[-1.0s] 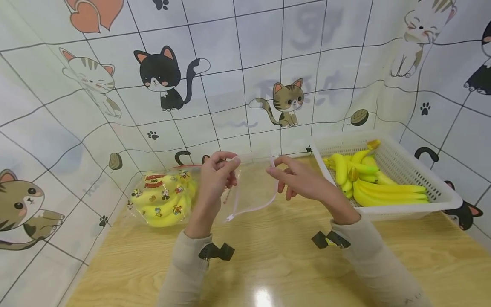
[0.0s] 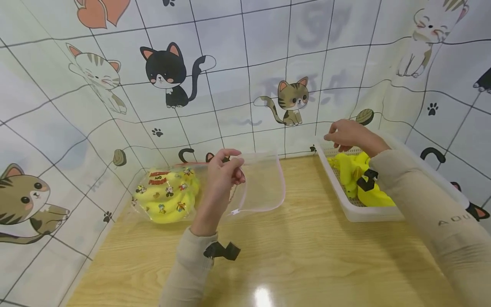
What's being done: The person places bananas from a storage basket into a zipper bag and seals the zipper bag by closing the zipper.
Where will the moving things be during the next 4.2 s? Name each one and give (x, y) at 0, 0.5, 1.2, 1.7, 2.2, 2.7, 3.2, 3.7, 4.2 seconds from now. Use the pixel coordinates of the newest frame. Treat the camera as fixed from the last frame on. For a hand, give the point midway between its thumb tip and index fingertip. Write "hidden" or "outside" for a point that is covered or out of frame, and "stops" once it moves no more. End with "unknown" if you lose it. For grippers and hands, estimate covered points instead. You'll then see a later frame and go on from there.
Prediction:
clear zipper bag with pink zip: (255, 184) (258, 184) (255, 183) (255, 182) (256, 184) (255, 183) (255, 185) (246, 191) (243, 192)
yellow banana bunch: (345, 171) (345, 172) (341, 162) (344, 156) (340, 125) (321, 125) hidden (271, 173) (262, 175)
right hand: (330, 139) (341, 158) (342, 147) (347, 136) (352, 105) (331, 92) (311, 106) (292, 141) (280, 151)

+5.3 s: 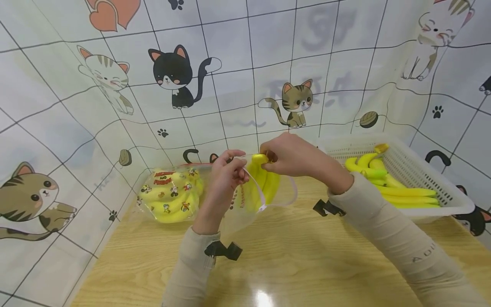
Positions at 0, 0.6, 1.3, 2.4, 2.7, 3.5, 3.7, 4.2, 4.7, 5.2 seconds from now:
yellow banana bunch: (262, 183) (252, 196) (244, 208) (241, 207) stops
yellow banana bunch with brownish stem: (404, 197) (404, 197) (404, 197) (404, 197) (404, 197) (404, 197) (380, 200) (376, 195) (358, 175) (341, 131)
right hand: (269, 166) (263, 164) (288, 145) (356, 172) (358, 175) (361, 184) (362, 185) (361, 179) (347, 150) (342, 106)

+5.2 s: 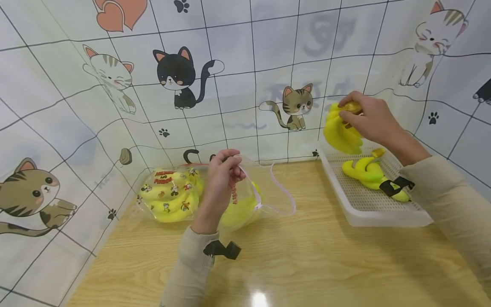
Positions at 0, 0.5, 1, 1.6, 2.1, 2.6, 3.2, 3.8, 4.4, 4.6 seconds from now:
clear zipper bag with pink zip: (249, 194) (248, 194) (247, 193) (246, 195) (246, 196) (246, 199) (244, 200) (243, 200) stops
yellow banana bunch with brownish stem: (342, 132) (309, 111) (297, 139) (280, 178) (271, 177) (267, 177) (259, 185) (259, 185) (255, 186) (255, 186)
right hand: (341, 110) (324, 102) (323, 122) (307, 148) (289, 163) (280, 168) (272, 178) (261, 174) (256, 162) (254, 168)

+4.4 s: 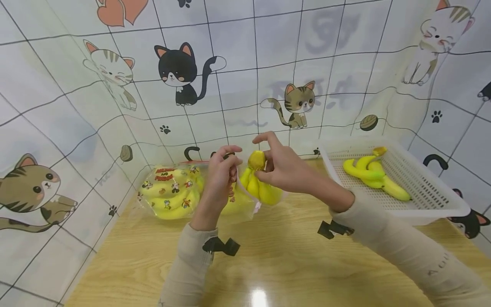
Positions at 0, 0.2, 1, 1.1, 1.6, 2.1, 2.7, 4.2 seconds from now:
yellow banana bunch: (235, 205) (234, 204) (233, 205) (232, 205) (226, 208) (226, 209) (228, 211) hidden
yellow banana bunch with brownish stem: (260, 183) (259, 184) (252, 186) (252, 186) (260, 169) (263, 173) (242, 192) (246, 179)
left hand: (244, 154) (244, 155) (243, 154) (243, 154) (235, 151) (234, 151) (241, 153) (245, 154)
right hand: (258, 160) (256, 166) (250, 175) (251, 173) (271, 150) (280, 147) (252, 183) (236, 202)

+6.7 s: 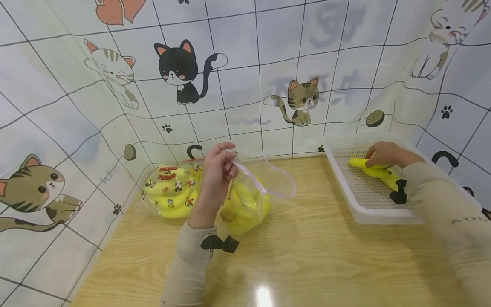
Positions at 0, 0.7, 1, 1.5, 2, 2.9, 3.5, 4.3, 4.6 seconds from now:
pair of loose yellow bananas: (372, 167) (364, 155) (357, 146) (338, 130) (314, 125) (295, 161) (296, 166) (293, 181) (292, 183)
right hand: (372, 164) (365, 145) (359, 137) (339, 121) (322, 114) (314, 148) (314, 154) (306, 172) (302, 172)

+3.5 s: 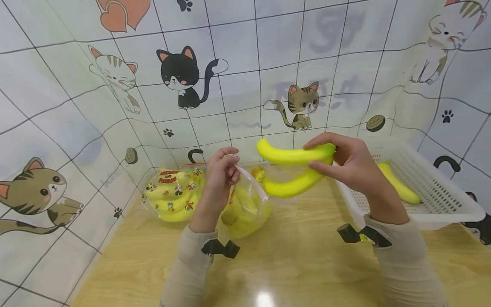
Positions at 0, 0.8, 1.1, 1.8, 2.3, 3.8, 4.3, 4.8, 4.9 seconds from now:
yellow banana bunch with brownish stem: (245, 213) (242, 213) (242, 213) (245, 213) (243, 213) (236, 218) stops
pair of loose yellow bananas: (294, 169) (291, 184) (290, 186) (287, 179) (276, 188) (248, 208) stops
left hand: (241, 153) (241, 153) (242, 154) (246, 155) (248, 156) (247, 157) (252, 158) stops
right hand: (313, 157) (305, 175) (301, 175) (299, 171) (283, 184) (258, 201) (252, 203) (252, 210) (253, 212)

